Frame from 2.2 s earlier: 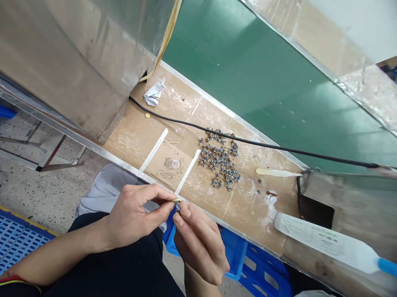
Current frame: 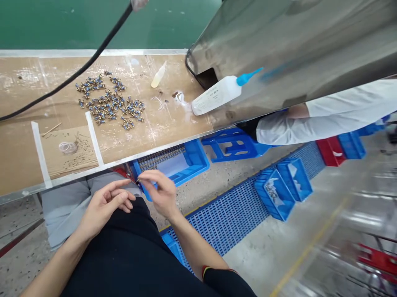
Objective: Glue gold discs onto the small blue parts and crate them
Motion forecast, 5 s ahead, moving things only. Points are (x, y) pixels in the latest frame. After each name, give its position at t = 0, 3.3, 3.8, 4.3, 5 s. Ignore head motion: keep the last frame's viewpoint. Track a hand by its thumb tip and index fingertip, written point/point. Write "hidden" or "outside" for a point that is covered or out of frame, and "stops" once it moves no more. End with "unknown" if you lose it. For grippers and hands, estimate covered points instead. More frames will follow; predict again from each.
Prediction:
small blue part: hidden hidden (80, 153) (73, 156) (62, 156)
right hand: (144, 178)/(140, 174) (99, 147)/(96, 147) (86, 152)/(82, 150) (77, 155)/(73, 152) (68, 153)/(60, 155)

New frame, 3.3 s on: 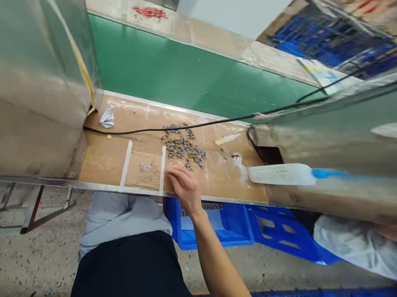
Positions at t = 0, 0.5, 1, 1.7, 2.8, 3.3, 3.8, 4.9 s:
small blue part: hidden (160, 173) (157, 174) (149, 170) (147, 169) (152, 168) stops
right hand: (173, 174)/(168, 172) (166, 174)/(164, 172) (162, 174)/(161, 171) (155, 170)/(149, 169) (155, 170)/(147, 168) (157, 168)/(152, 167) stops

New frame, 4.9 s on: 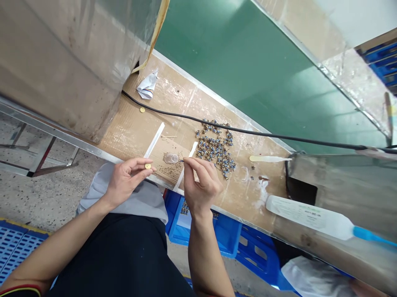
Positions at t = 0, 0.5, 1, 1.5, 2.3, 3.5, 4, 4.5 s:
small blue part: (181, 161) (175, 177) (168, 179) (167, 181) (169, 188) (174, 193) (184, 187) hidden
gold disc: (148, 166) (159, 176) (162, 179) (162, 181) (167, 185) (174, 186) hidden hidden
left hand: (154, 170)/(153, 162) (164, 180)/(165, 171) (166, 182)/(170, 174) (166, 183)/(169, 176) (165, 188)/(173, 180) (165, 187)/(172, 188) unknown
right hand: (187, 163)/(182, 159) (181, 180)/(182, 177) (174, 183)/(173, 180) (173, 184)/(171, 181) (173, 194)/(173, 192) (178, 186)/(177, 185) (183, 182)/(189, 180) (192, 203)/(186, 196)

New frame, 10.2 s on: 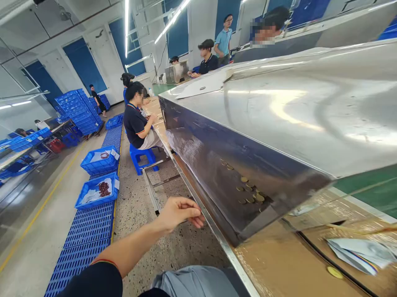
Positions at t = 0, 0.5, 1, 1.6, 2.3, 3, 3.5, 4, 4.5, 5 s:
gold disc: hidden (260, 293) outside outside outside outside outside outside outside outside
left hand: (205, 212)/(201, 215) outside outside outside outside outside outside outside outside outside

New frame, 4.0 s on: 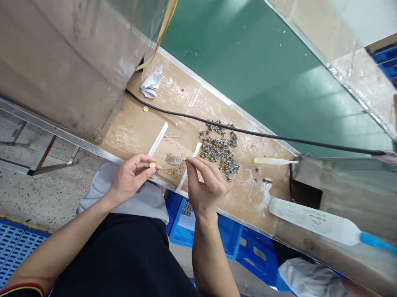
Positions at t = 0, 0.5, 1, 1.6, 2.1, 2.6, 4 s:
small blue part: (184, 161) (185, 162) (184, 162) (191, 159) (172, 179) (171, 179) (172, 193)
gold disc: (152, 165) (154, 167) (154, 167) (155, 169) (165, 177) (166, 180) hidden
left hand: (158, 169)/(155, 163) (160, 171)/(156, 165) (160, 171)/(157, 165) (161, 173)/(158, 167) (170, 182)/(169, 175) (169, 184)/(171, 177) (168, 190)/(177, 190)
right hand: (190, 162)/(186, 160) (192, 163)/(187, 161) (192, 163)/(187, 161) (197, 163)/(194, 159) (178, 183)/(176, 182) (177, 183)/(175, 181) (175, 204)/(176, 204)

